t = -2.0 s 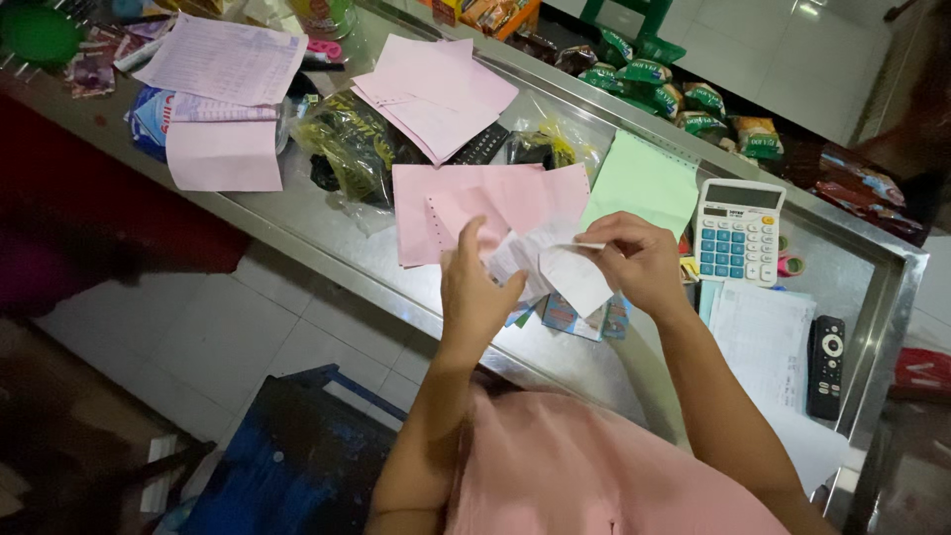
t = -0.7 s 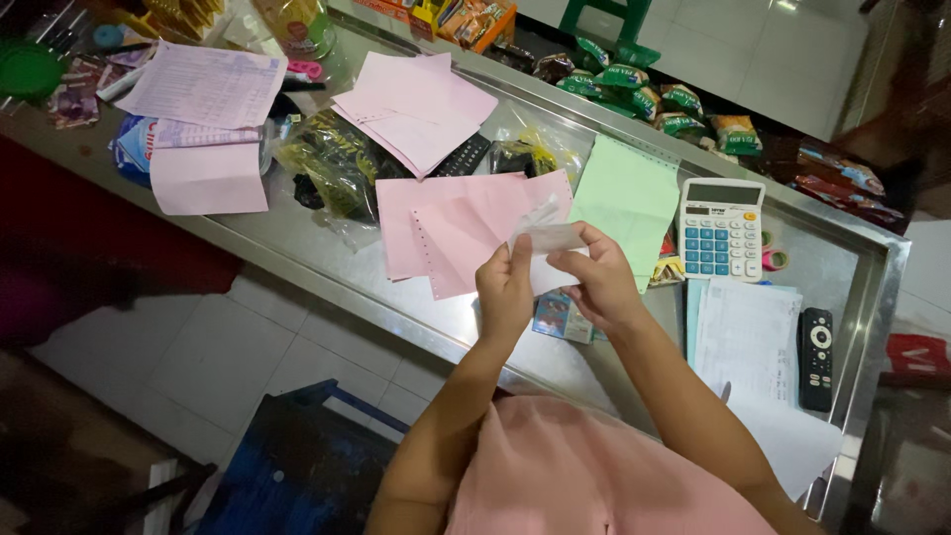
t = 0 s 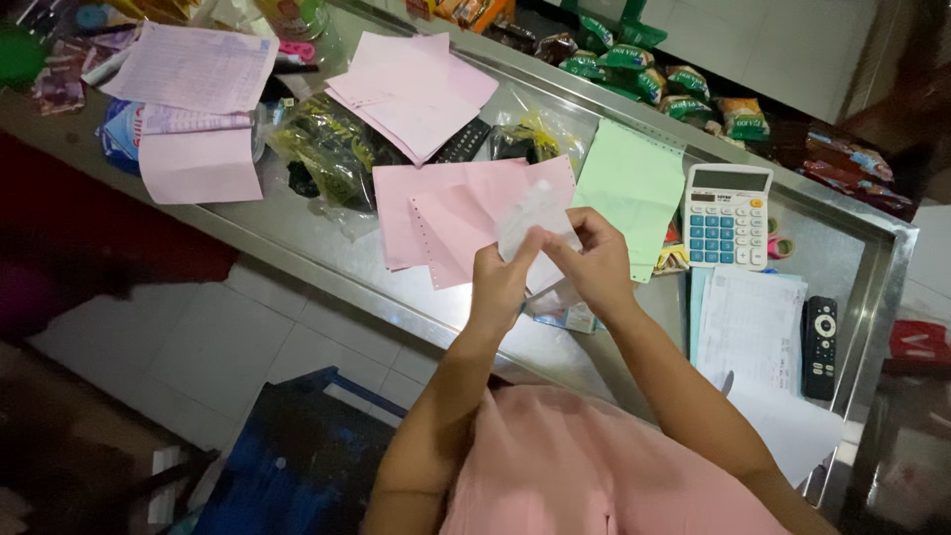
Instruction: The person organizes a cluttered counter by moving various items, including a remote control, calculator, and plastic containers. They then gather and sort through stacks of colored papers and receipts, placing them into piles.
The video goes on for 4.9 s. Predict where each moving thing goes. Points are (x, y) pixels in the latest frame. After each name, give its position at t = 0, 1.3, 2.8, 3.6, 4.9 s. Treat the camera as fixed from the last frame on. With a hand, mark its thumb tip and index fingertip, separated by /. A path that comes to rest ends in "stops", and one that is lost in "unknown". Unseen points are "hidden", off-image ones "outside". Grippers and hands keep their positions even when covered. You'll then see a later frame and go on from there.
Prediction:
small white receipts: (535, 230) (505, 322) (463, 336) (485, 344) outside
stack of blue cards: (568, 315) (568, 315) (547, 331) (491, 350) outside
left hand: (533, 231)/(543, 232) (527, 348)/(487, 284) (478, 360)/(463, 313) (463, 335)/(484, 306) outside
right hand: (541, 235)/(557, 228) (575, 277)/(549, 263) (568, 318)/(540, 286) (504, 335)/(501, 296) outside

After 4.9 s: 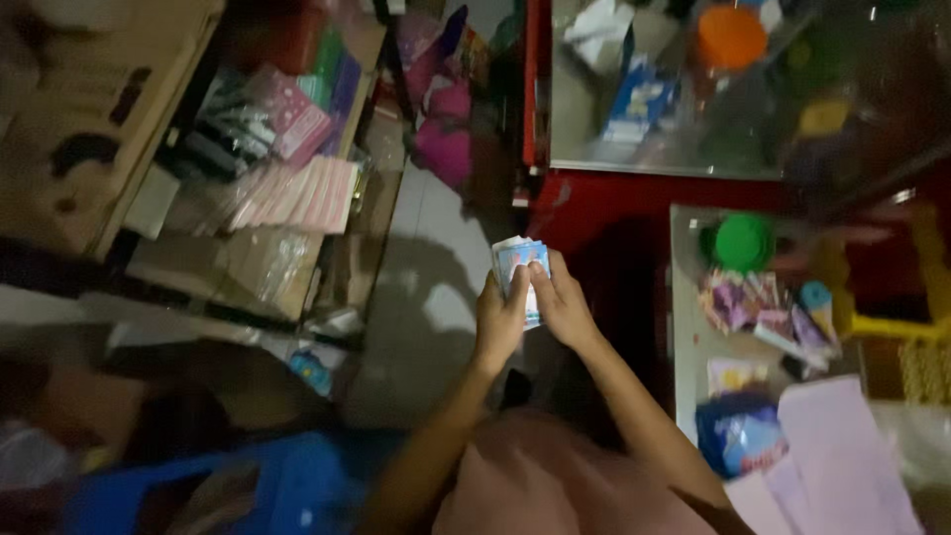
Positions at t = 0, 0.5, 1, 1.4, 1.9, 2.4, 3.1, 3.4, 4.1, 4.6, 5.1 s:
small white receipts: (505, 256) (475, 113) (445, 90) (436, 69) (388, 52) outside outside outside hidden hidden hidden
stack of blue cards: (525, 275) (486, 136) (462, 81) (453, 61) (406, 51) (390, 2) (391, 1) outside hidden hidden hidden
red drawer: (530, 97) (530, 97) (491, 132) (478, 140) (426, 125) (419, 99) (396, 53) (395, 32) outside outside hidden
left hand: (524, 269)/(520, 264) (480, 123)/(495, 150) (467, 99)/(457, 106) (450, 96)/(453, 101) (393, 92)/(390, 91) (382, 67)/(385, 67) (367, 55)/(371, 53) (383, 45)/(380, 43) (503, 37)/(512, 9) (615, 343)/(646, 334) (689, 462)/(725, 471)
right hand: (535, 264)/(532, 252) (485, 116)/(492, 118) (464, 72)/(470, 79) (454, 54)/(461, 57) (409, 48)/(425, 43) (386, 17)/outside (372, 18)/outside outside (520, 81)/(532, 70) (647, 387)/(668, 392) (693, 514)/(717, 531)

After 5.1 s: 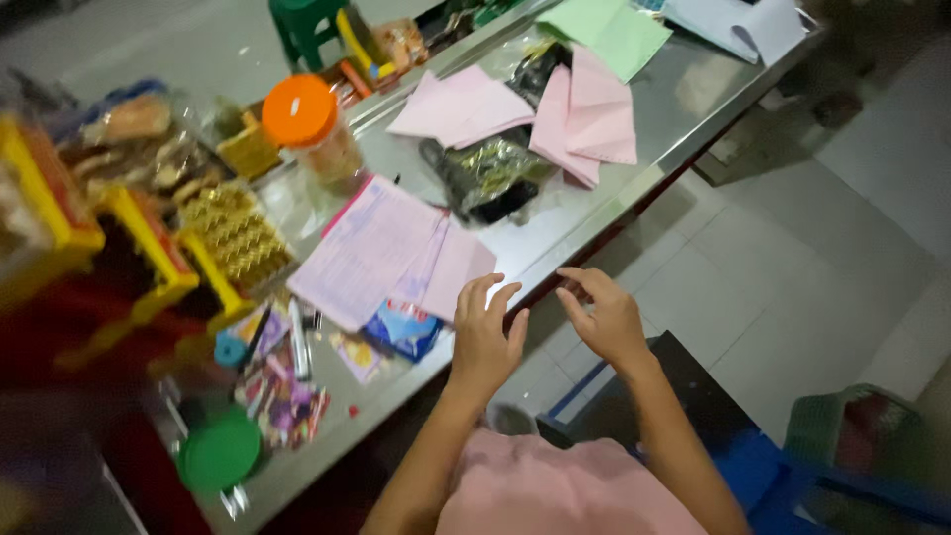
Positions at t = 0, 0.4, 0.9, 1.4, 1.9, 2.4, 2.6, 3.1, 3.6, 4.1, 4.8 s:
stack of white and blue papers: (728, 24) (728, 24) (728, 24) (728, 24) (751, 27) (741, 30) (740, 41) (721, 62) (721, 58) (738, 66) (724, 58)
left hand: (524, 314)/(515, 287) (569, 243)/(565, 217) (740, 157)/(737, 129) (776, 91)/(772, 70) (762, 52)/(748, 52) (752, 37)/(718, 46) (748, 50)/(719, 57) (739, 42)/(719, 47) (738, 49)/(717, 43) (738, 34)/(707, 47) (723, 42)/(703, 40)
right hand: (561, 293)/(562, 271) (593, 233)/(595, 217) (747, 146)/(747, 133) (802, 70)/(811, 43) (792, 24)/(784, 18) outside outside (756, 27)/(738, 14) outside (747, 14)/(752, 11) (772, 4)/(756, 6)

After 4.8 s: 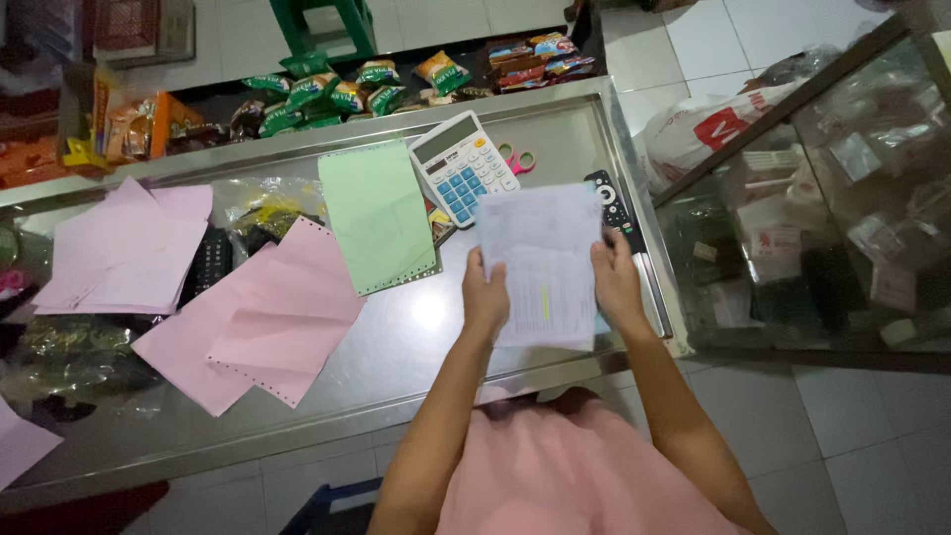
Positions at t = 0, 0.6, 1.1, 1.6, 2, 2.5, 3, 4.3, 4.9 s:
stack of white and blue papers: (541, 267) (513, 276) (478, 288) (493, 280) (494, 255) (491, 270) (459, 285) (304, 365) (292, 383)
green perforated paper: (377, 215) (377, 215) (377, 215) (377, 215) (377, 215) (377, 215) (377, 215) (355, 328) (353, 343)
left hand: (501, 264)/(492, 245) (478, 232)/(512, 221) (465, 256)/(489, 241) (461, 247)/(454, 237) (460, 272)/(431, 260) (468, 289)/(408, 263) (414, 296)/(430, 305) (302, 374)/(327, 354) (295, 387)/(307, 360)
right hand: (591, 244)/(596, 228) (562, 249)/(539, 254) (525, 259)/(514, 266) (536, 243)/(526, 249) (526, 258)/(529, 237) (508, 278)/(521, 243) (481, 257)/(482, 242) (379, 425)/(376, 420) (320, 432)/(298, 409)

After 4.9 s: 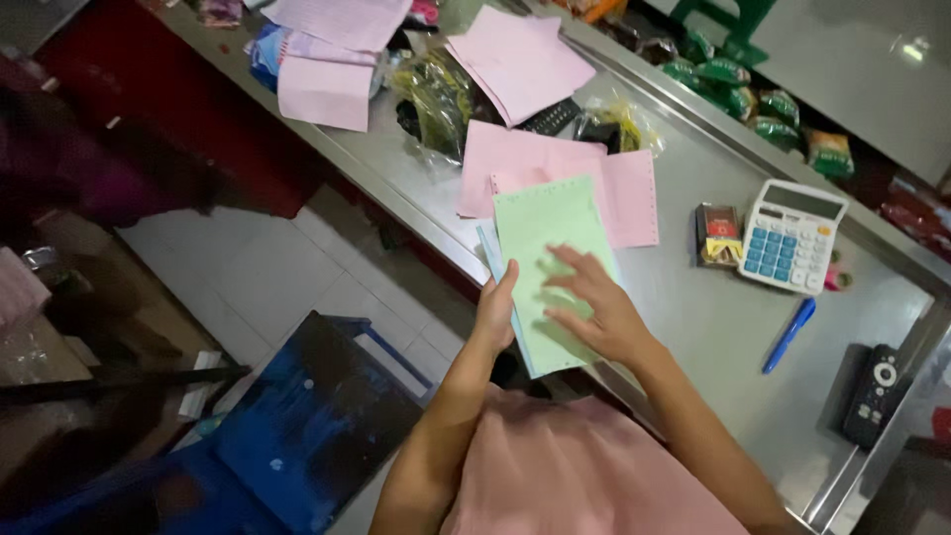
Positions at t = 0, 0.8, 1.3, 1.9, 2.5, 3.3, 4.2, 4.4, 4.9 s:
stack of white and blue papers: (490, 253) (529, 260) (465, 215) (368, 138) (378, 134) (341, 124) (358, 154) (348, 149) (347, 151)
green perforated paper: (556, 270) (460, 256) (397, 187) (434, 160) (382, 113) (347, 120) (357, 145) (326, 117) (330, 72)
creased pink perforated sheet: (621, 198) (573, 195) (535, 182) (537, 86) (442, 123) (410, 89) (411, 92) (416, 94) (415, 117)
pink invoice sheet: (498, 153) (498, 153) (462, 133) hidden hidden hidden hidden hidden hidden
left hand: (511, 261)/(526, 251) (418, 247)/(431, 239) (356, 170)/(380, 169) (392, 151)/(413, 152) (402, 144)/(430, 151) (372, 106)/(385, 106) (392, 128)/(404, 133) (388, 124)/(390, 124) (388, 132)/(390, 129)
right hand: (543, 315)/(542, 284) (547, 216)/(554, 156) (522, 159)/(530, 146) (536, 114)/(544, 95) (409, 160)/(404, 118) (499, 123)/(507, 124) (481, 104)/(488, 113) (491, 108)/(497, 118) (493, 148)/(510, 126)

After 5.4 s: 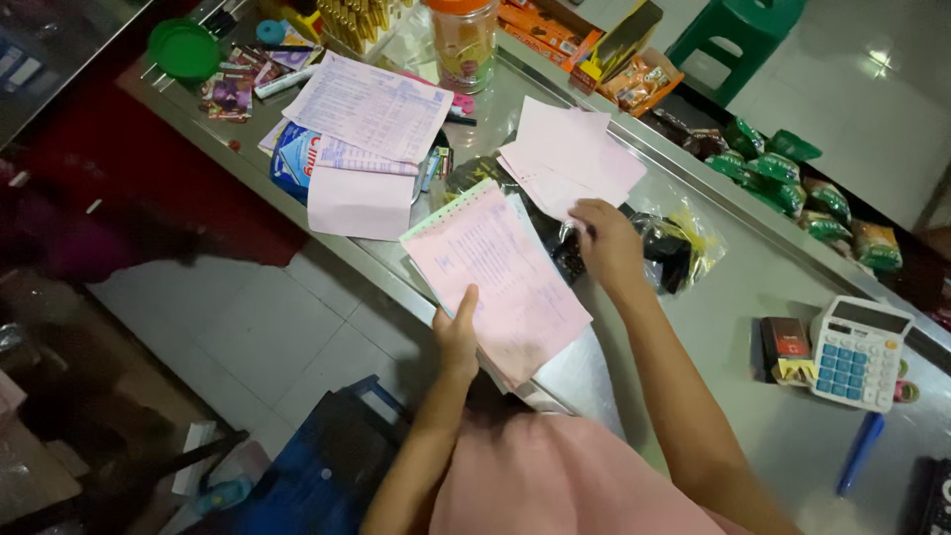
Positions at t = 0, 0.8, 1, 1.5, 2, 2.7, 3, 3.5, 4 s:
green perforated paper: (446, 211) (443, 181) (446, 187) (458, 191) (485, 204) (488, 210) (476, 214) (450, 210) (447, 206)
creased pink perforated sheet: (502, 287) (445, 210) (442, 216) (458, 213) (472, 262) (457, 255) (441, 255) (413, 256) (420, 252)
small pale pink slip: (563, 141) (520, 196) (521, 207) (553, 207) (566, 166) (573, 197) stops
folded light pink perforated sheets: (584, 178) (495, 285) (486, 272) (522, 306) (531, 290) (521, 295) (512, 304) (497, 296) (510, 291)
plain pink sheet: hidden (591, 252) (599, 261) (625, 277) (606, 314) (619, 279) (597, 267) (575, 264) (589, 263)
left hand: (471, 290)/(464, 276) (461, 270)/(474, 252) (498, 288)/(487, 260) (510, 297)/(499, 268) (516, 315)/(512, 286) (481, 275)/(496, 266) (468, 273)/(483, 262) (440, 270)/(461, 259) (440, 268)/(459, 255)
right hand: (580, 229)/(570, 209) (514, 333)/(503, 321) (519, 340)/(506, 322) (537, 282)/(524, 245) (563, 214)/(567, 213) (538, 231)/(567, 216) (479, 305)/(466, 270) (575, 244)/(581, 244) (596, 233)/(601, 229)

